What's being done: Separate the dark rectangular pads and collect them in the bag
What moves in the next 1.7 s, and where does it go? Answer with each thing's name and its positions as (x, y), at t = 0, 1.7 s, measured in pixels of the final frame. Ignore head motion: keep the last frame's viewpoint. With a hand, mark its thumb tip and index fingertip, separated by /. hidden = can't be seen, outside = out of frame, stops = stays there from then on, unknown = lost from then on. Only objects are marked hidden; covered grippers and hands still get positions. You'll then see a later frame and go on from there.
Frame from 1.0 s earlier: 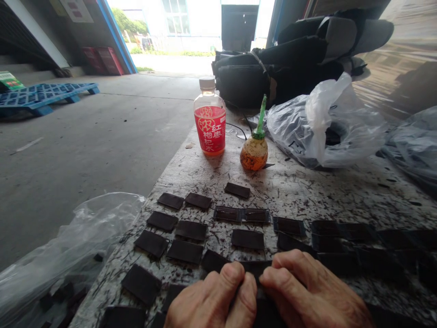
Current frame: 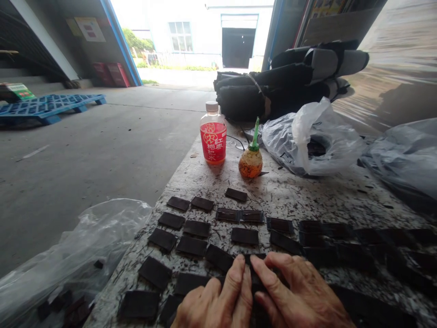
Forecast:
left hand: (242, 298)/(251, 268) outside
right hand: (266, 286)/(255, 261) (349, 306)/(326, 284)

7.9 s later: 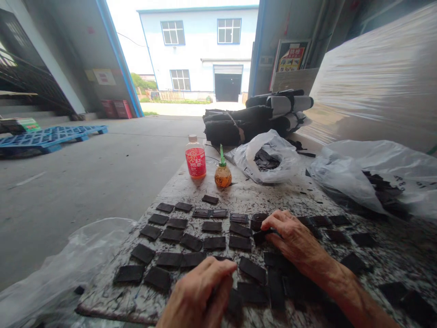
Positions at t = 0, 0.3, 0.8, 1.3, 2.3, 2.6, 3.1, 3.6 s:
dark rectangular pad: (262, 237) (263, 236) (263, 236) (279, 244) (280, 254) (279, 252) (250, 257) (245, 249)
left hand: (225, 262)/(233, 255) (247, 218)/(244, 220) (258, 222)/(250, 229) (257, 222)/(250, 229) (280, 244)/(274, 253) (276, 248)/(276, 261) (249, 225)/(261, 232) (240, 221)/(246, 223)
right hand: (272, 233)/(264, 232) (271, 233)/(263, 233) (273, 234)/(265, 233) (288, 241)/(283, 245) (284, 244)/(274, 240) (284, 257)/(273, 247) (298, 249)/(297, 263) (271, 271)/(256, 261)

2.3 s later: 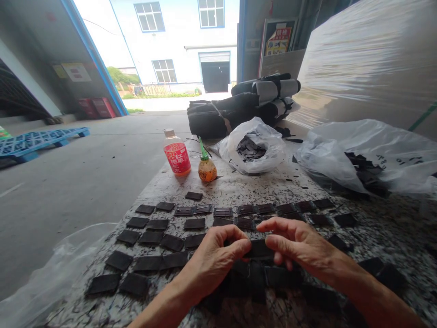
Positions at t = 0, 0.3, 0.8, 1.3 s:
dark rectangular pad: (258, 248) (258, 246) (226, 256) (224, 246)
left hand: (257, 239)/(252, 248) (254, 243)/(254, 256) (227, 221)/(239, 227) (220, 217)/(225, 219)
right hand: (262, 237)/(255, 233) (264, 250)/(254, 240) (277, 242)/(276, 255) (248, 268)/(232, 260)

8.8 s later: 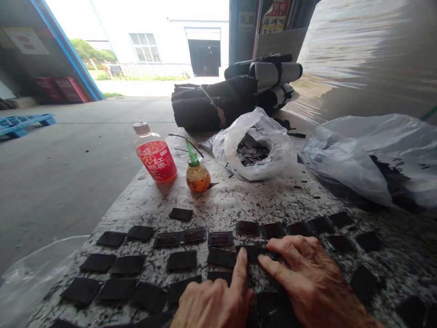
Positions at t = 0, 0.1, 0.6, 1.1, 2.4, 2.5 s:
dark rectangular pad: (252, 253) (252, 253) (253, 253) (273, 301) (274, 308) (279, 314)
left hand: (235, 289)/(243, 251) (236, 287)/(242, 251) (235, 259)/(240, 248) (267, 285)/(253, 316) (288, 327)/outside (284, 326)/outside
right hand: (277, 267)/(262, 263) (281, 259)/(263, 256) (270, 259)/(261, 256) (283, 265)/(272, 262) (277, 309)/(278, 311) (281, 316)/(284, 322)

